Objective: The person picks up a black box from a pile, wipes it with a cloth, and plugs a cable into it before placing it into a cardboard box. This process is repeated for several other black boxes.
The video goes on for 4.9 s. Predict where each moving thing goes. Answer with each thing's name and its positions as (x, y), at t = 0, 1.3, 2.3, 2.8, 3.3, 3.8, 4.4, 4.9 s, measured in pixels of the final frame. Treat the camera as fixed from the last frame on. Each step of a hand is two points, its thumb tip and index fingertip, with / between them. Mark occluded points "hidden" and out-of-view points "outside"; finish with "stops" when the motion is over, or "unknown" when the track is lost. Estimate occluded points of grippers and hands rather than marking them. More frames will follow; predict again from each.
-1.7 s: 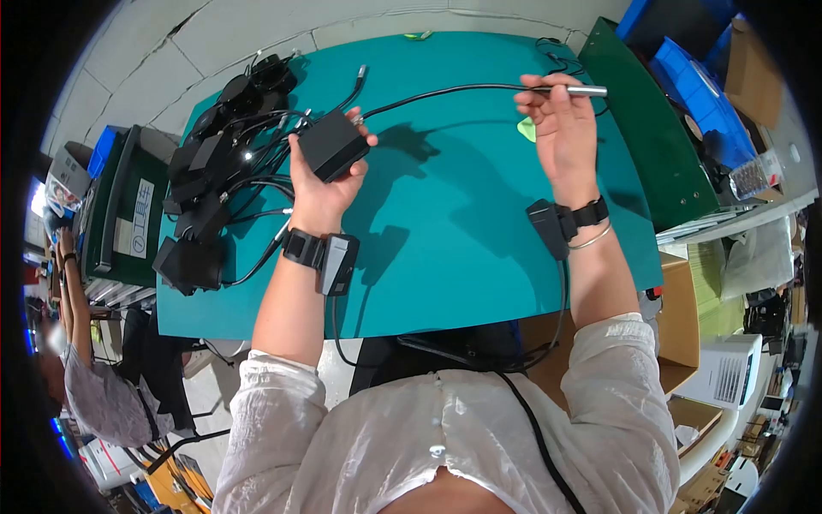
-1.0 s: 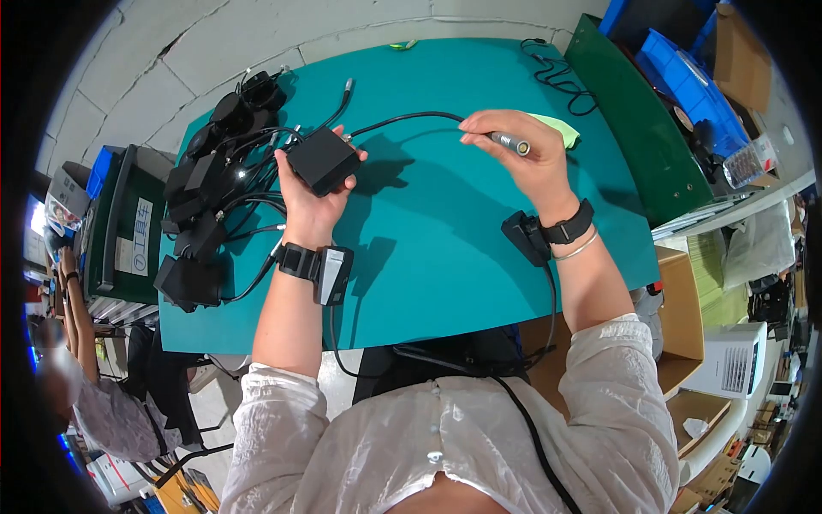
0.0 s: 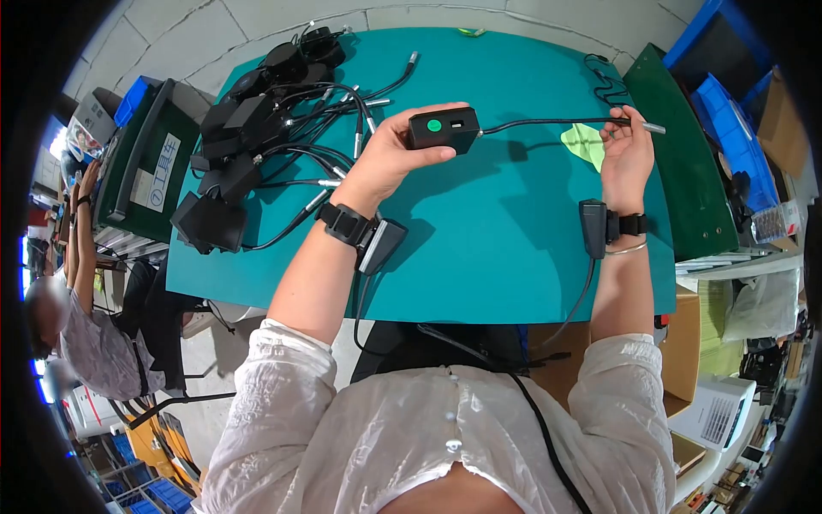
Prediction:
black box with cable: (443, 130) (464, 154) (614, 367) (580, 356) hidden hidden hidden hidden
black box with cable: (250, 118) (250, 118) (250, 118) (250, 118) (250, 118) (250, 118) (243, 116) (401, 93)
left hand: (454, 154)/(458, 107) (452, 125)/(472, 128) (418, 113)/(450, 112) (415, 115)/(442, 112) (421, 115)/(447, 112) (385, 104)/(403, 100) (370, 112)/(392, 100) (391, 100)/(429, 92)
right hand: (636, 116)/(624, 108) (471, 173)/(454, 117) (606, 371)/(623, 357) (574, 373)/(581, 346) (614, 364)/(618, 348) (594, 120)/(585, 96) (244, 129)/(256, 98) (422, 119)/(390, 60)

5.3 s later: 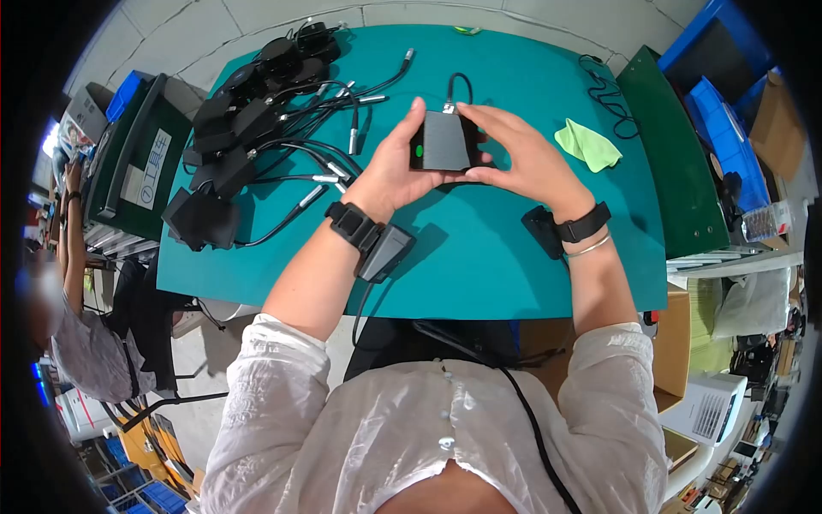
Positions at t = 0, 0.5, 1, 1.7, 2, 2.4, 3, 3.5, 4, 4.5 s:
black box with cable: (444, 141) (438, 134) (441, 155) (455, 148) (423, 122) (418, 120) (411, 118) (429, 117) (402, 118) (398, 123)
light green cloth: (588, 144) (573, 135) (440, 136) (491, 142) (549, 136) (556, 137) stops
left hand: (409, 93)/(469, 116) (398, 93)/(463, 102) (419, 111)/(464, 125) (424, 102)/(481, 130) (385, 92)/(448, 107) (378, 91)/(443, 104) (373, 88)/(445, 99) (383, 83)/(451, 91) (390, 97)/(431, 103) (387, 103)/(429, 110)
right hand: (479, 167)/(469, 109) (570, 138)/(575, 132) (450, 184)/(425, 148) (502, 133)/(491, 118) (571, 125)/(565, 111) (501, 183)/(486, 173) (519, 148)/(512, 133) (619, 107)/(607, 90) (621, 108)/(606, 89) (632, 101)/(606, 70)

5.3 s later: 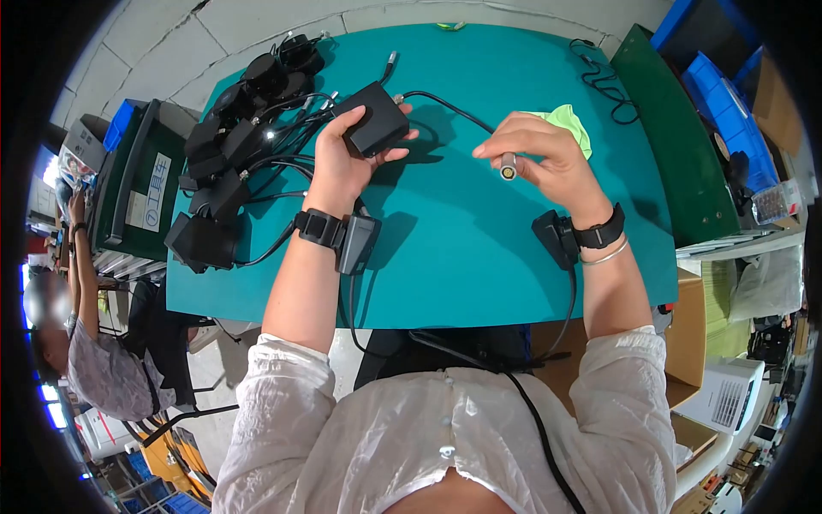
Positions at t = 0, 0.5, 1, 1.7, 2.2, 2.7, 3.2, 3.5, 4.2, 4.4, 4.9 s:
black box with cable: (371, 121) (386, 112) (404, 120) (450, 145) (666, 192) (618, 393) hidden hidden hidden hidden hidden
left hand: (363, 107)/(390, 96) (402, 128)/(392, 85) (417, 133)/(407, 91) (446, 160)/(456, 124) (433, 167)/(470, 128) (419, 140)/(450, 120) (413, 142)/(445, 120) (417, 141)/(446, 122) (413, 136)/(441, 121) (409, 129)/(431, 117) (383, 117)/(399, 114)
right hand: (495, 170)/(482, 153) (553, 88)/(533, 85) (526, 108)/(514, 100) (475, 181)/(445, 109) (652, 211)/(692, 144) (613, 406)/(632, 381) (591, 382)/(592, 376) (589, 377)/(591, 375) (676, 348)/(680, 341) (714, 260)/(719, 245) (255, 150)/(238, 115)

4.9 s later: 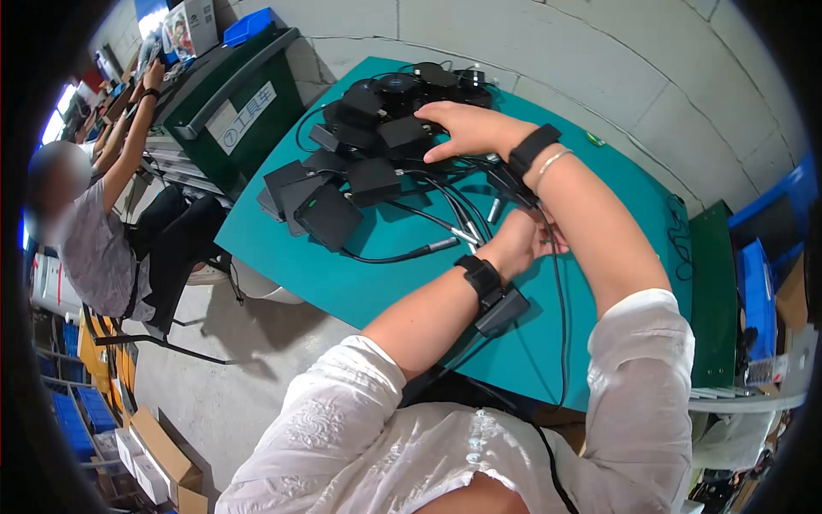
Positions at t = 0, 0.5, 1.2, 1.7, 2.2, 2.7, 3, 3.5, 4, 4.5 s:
black box with cable: (403, 135) (438, 138) (571, 264) (569, 239) (557, 239) (565, 269) (563, 257) stops
light green cloth: (647, 277) (647, 277) (647, 277) (639, 260) (581, 270) (608, 272) (587, 249) (584, 248) (617, 252) (610, 254)
left hand: (552, 207)/(565, 212) (554, 200)/(567, 211) (576, 211)/(596, 243) (558, 188)/(594, 196) (544, 200)/(572, 213) (568, 227)/(588, 248) (560, 209)/(587, 227) (559, 209)/(592, 233) (566, 210)/(597, 238) (563, 209)/(590, 237)
right hand: (429, 160)/(421, 113) (458, 163)/(442, 113) (596, 272)/(595, 228) (622, 263)/(629, 258) (557, 303)/(553, 270) (573, 297)/(582, 230) (588, 278)/(596, 236) (608, 255)/(602, 241) (634, 242)/(627, 232) (617, 247)/(606, 240)

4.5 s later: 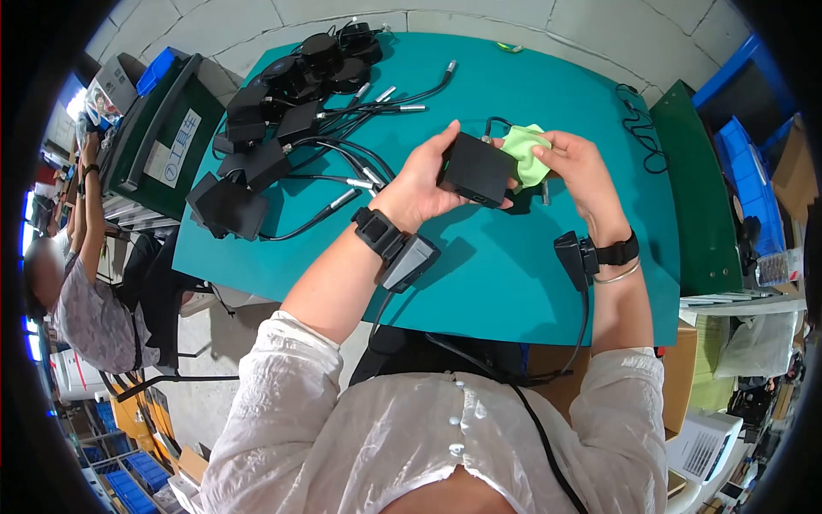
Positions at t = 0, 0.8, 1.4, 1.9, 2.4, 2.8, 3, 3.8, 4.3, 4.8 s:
black box with cable: (477, 170) (468, 158) (453, 156) (470, 172) (489, 191) (469, 162) (459, 158) (397, 115) (400, 118) (410, 119)
light green cloth: (525, 154) (547, 130) (469, 146) (459, 163) (495, 145) (607, 166) stops
left hand: (454, 121)/(499, 142) (441, 113)/(493, 129) (438, 116)/(478, 125) (449, 123)/(487, 133) (475, 133)/(523, 158) (452, 113)/(513, 142) (442, 108)/(506, 135) (383, 94)/(418, 89) (387, 99)/(413, 96) (392, 97)/(424, 99)
right hand: (536, 144)/(523, 141) (607, 122)/(591, 119) (469, 216)/(446, 168) (449, 254)/(421, 183) (521, 144)/(508, 131) (577, 132)/(574, 111) (529, 156)/(523, 134) (596, 146)/(569, 113) (604, 115)/(590, 107) (557, 158)/(556, 158)

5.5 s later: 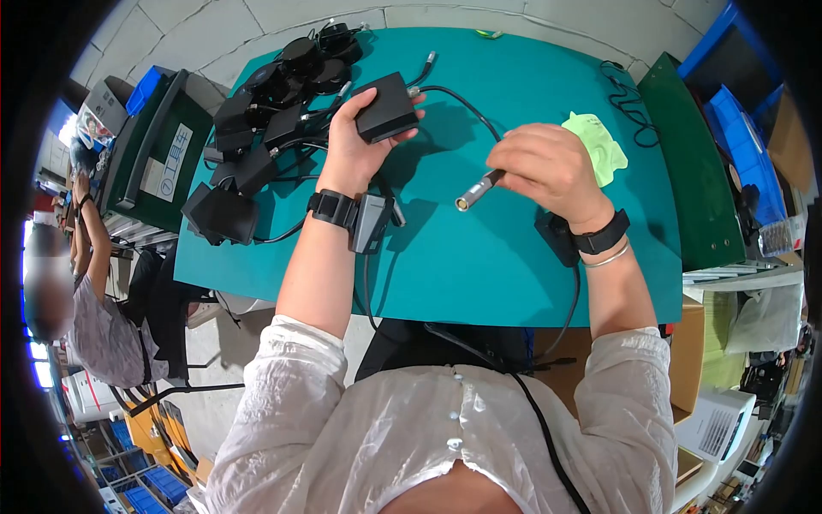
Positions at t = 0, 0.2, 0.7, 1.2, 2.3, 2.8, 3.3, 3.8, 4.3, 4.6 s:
black box with cable: (384, 108) (395, 94) (424, 102) (433, 105) (452, 114) (462, 126) (465, 131) (615, 118) (668, 389) (596, 400)
left hand: (374, 89)/(400, 82) (393, 93)/(395, 60) (436, 129)/(435, 69) unknown
right hand: (498, 179)/(502, 165) (524, 134)/(519, 121) (548, 119)/(536, 105) (546, 121)/(534, 108) (502, 158)/(501, 143) (490, 174)/(492, 149) (497, 177)/(475, 100) (635, 186)/(643, 102) (659, 405)/(684, 390) (601, 414)/(612, 390)

